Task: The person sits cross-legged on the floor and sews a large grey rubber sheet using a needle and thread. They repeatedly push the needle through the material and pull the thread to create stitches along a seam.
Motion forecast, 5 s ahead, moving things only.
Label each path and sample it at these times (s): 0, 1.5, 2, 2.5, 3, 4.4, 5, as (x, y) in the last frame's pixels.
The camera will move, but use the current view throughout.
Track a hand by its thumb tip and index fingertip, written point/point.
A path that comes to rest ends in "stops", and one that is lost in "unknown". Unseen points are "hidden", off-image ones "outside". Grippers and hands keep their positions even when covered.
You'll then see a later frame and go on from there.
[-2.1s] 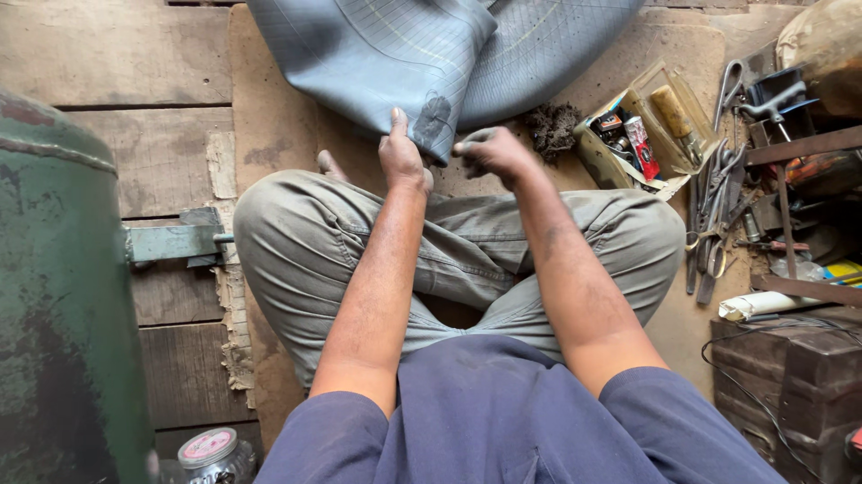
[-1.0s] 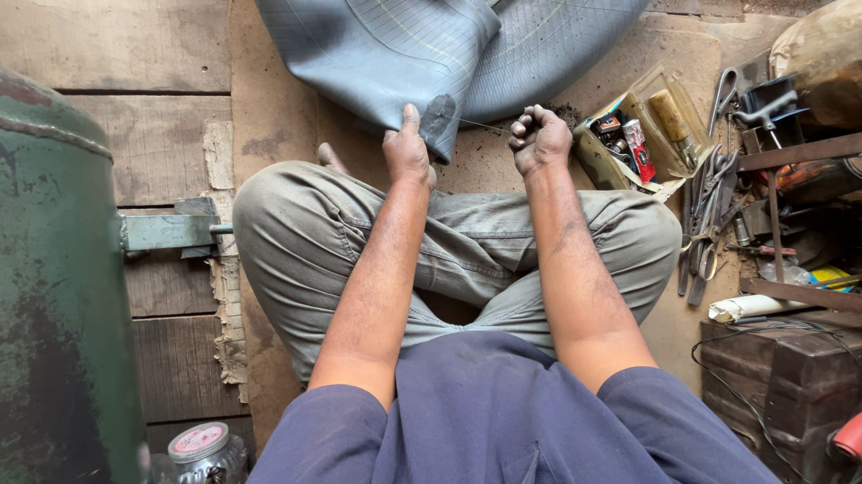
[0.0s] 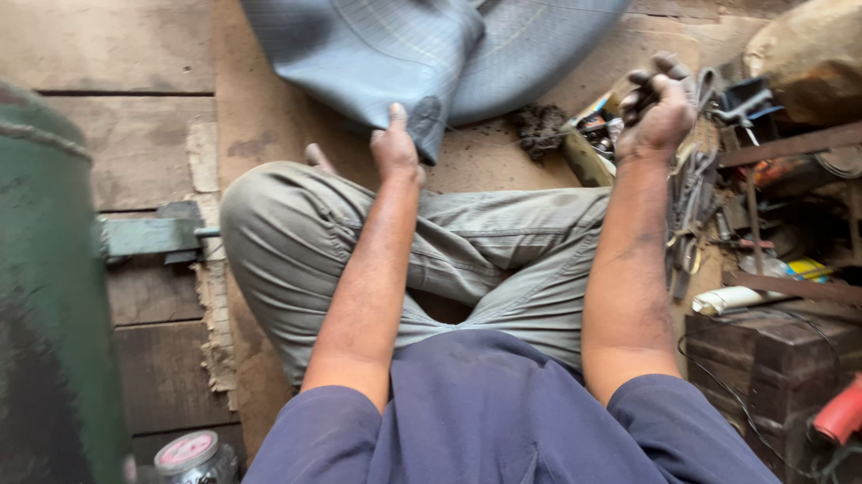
needle with dark thread: hidden (446, 97) (439, 107) (433, 117) (427, 125) stops
left hand: (392, 107)/(400, 115) (373, 103)/(389, 119) (368, 108)/(385, 129) (369, 107)/(384, 131) (374, 106)/(386, 131) (407, 117)/(393, 121) (409, 117)/(392, 118)
right hand: (656, 81)/(661, 60) (458, 99)/(453, 93) (431, 104)/(427, 108) (427, 108)/(425, 113) (439, 127)/(437, 126) (432, 132)/(428, 126) (432, 127)/(428, 121)

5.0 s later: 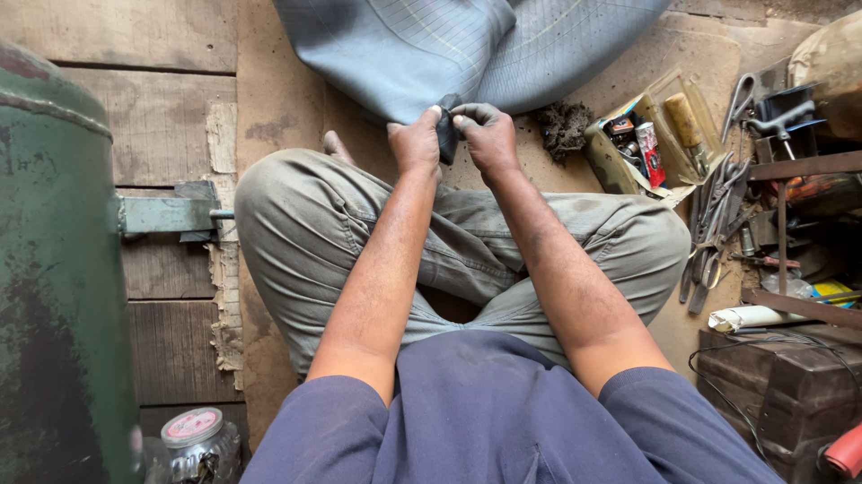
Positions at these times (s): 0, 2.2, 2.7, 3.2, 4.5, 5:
needle with dark thread: (451, 116) hidden (439, 47) hidden (459, 124) (462, 113)
left hand: (435, 108)/(417, 108) (457, 102)/(426, 101) (437, 96)/(438, 109) (431, 101)/(430, 110) (429, 95)/(434, 104) (429, 95)/(432, 103)

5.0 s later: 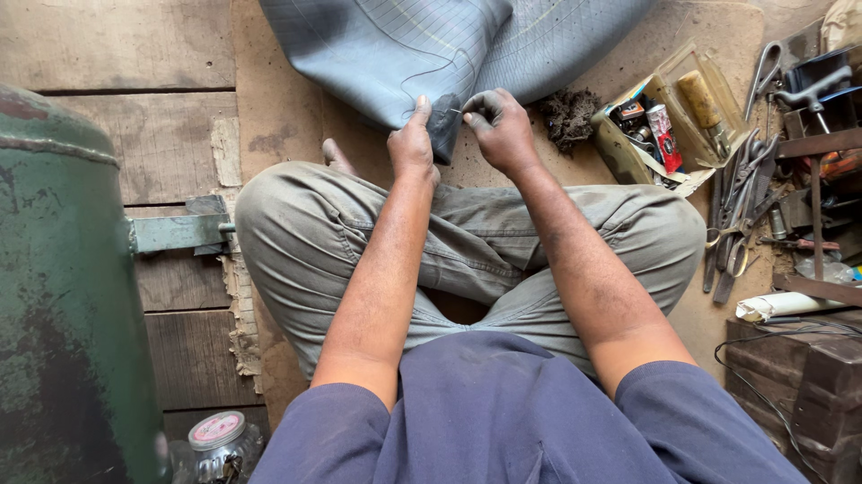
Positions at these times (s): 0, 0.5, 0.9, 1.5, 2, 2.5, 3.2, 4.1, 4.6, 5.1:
grey rubber inner tube: (447, 43) (446, 43) (446, 40) (424, 35) (422, 37) (420, 37) (422, 39) (442, 31) (449, 24) (450, 34)
needle with dark thread: (457, 113) (450, 114) (444, 91) (417, 89) (420, 87) (418, 87) (418, 87) (428, 86) (455, 92) (451, 104)
right hand: (466, 116)/(467, 114) (460, 117)/(461, 113) (450, 97)/(451, 90) (431, 98)/(432, 87) (431, 99)/(433, 86) (434, 93)/(448, 84) (436, 93)/(452, 88) (445, 109)/(446, 102) (458, 118)/(470, 115) (456, 126)/(462, 128)

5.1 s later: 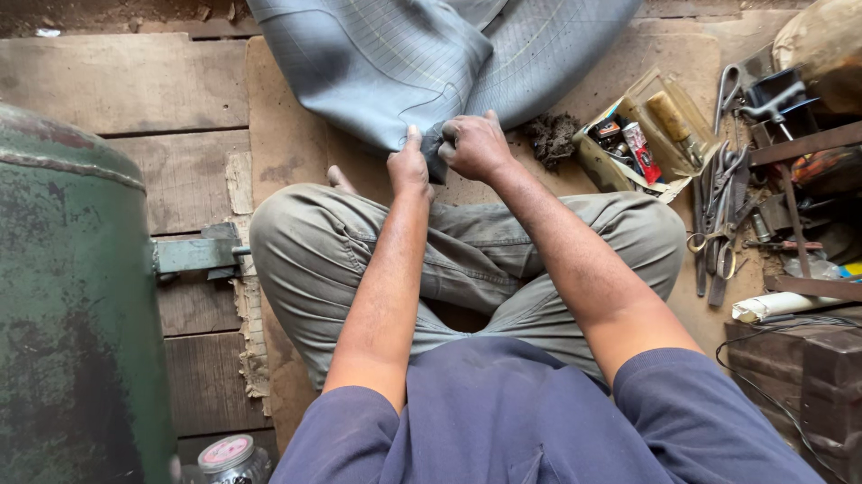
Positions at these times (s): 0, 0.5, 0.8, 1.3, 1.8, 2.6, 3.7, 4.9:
needle with dark thread: (440, 126) (454, 128) (448, 118) (539, 117) (500, 145) hidden (451, 144) (469, 141)
left hand: (412, 126)/(422, 133) (408, 118)/(418, 126) (416, 119)/(416, 131) (419, 131)/(411, 144) (390, 116)/(396, 129) (392, 122)/(409, 124) (394, 122)/(414, 133) (403, 120)/(418, 127)
right hand: (446, 146)/(452, 147) (467, 133)/(466, 138) (457, 107)/(457, 109) (693, 50)/(686, 63) (548, 93)/(547, 89) (424, 141)/(429, 129) (455, 155)/(448, 145) (499, 116)/(494, 124)

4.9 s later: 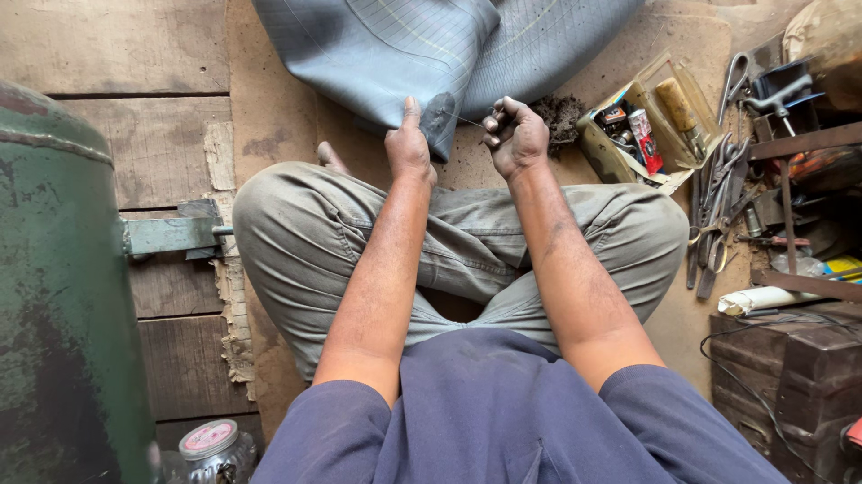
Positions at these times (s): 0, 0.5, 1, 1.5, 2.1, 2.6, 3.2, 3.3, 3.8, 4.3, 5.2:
needle with dark thread: (475, 124) (473, 125) (503, 123) (547, 116) (461, 105) (453, 105) (443, 106) (443, 112) stops
left hand: (406, 98)/(421, 105) (404, 99)/(420, 104) (402, 99)/(419, 106) (405, 99)/(417, 109) (402, 97)/(420, 106) (400, 97)/(422, 103) (399, 95)/(425, 103) (400, 94)/(425, 101) (421, 104)/(432, 111) stops
right hand: (508, 99)/(503, 106) (507, 104)/(503, 113) (535, 120)/(528, 119) (611, 66)/(613, 61) (467, 101)/(464, 100) (453, 94)/(442, 102) (451, 105)/(450, 109) (454, 114)/(451, 114) (449, 120)/(448, 114) stops

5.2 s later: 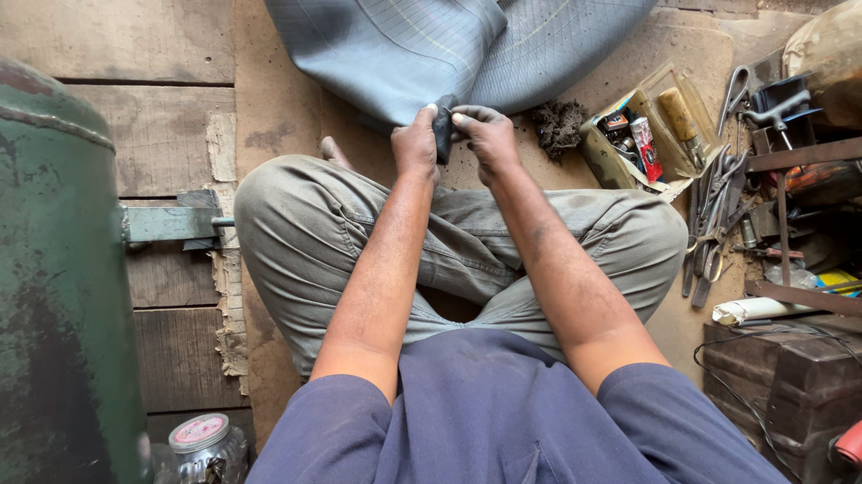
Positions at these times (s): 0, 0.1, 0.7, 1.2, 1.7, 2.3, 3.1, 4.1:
needle with dark thread: (450, 113) (454, 116) (452, 116) (449, 106) (455, 125) (460, 121) (486, 128) hidden
left hand: (430, 107)/(438, 117) (427, 105)/(437, 114) (419, 101)/(435, 107) (419, 101)/(436, 108) (418, 99)/(434, 104) stops
right hand: (455, 117)/(454, 112) (459, 122)/(459, 117) (458, 123)/(458, 121) (459, 104)/(458, 100) (474, 132)/(466, 126) (475, 139)/(473, 125) (536, 137)/(525, 130) (445, 104)/(448, 100)

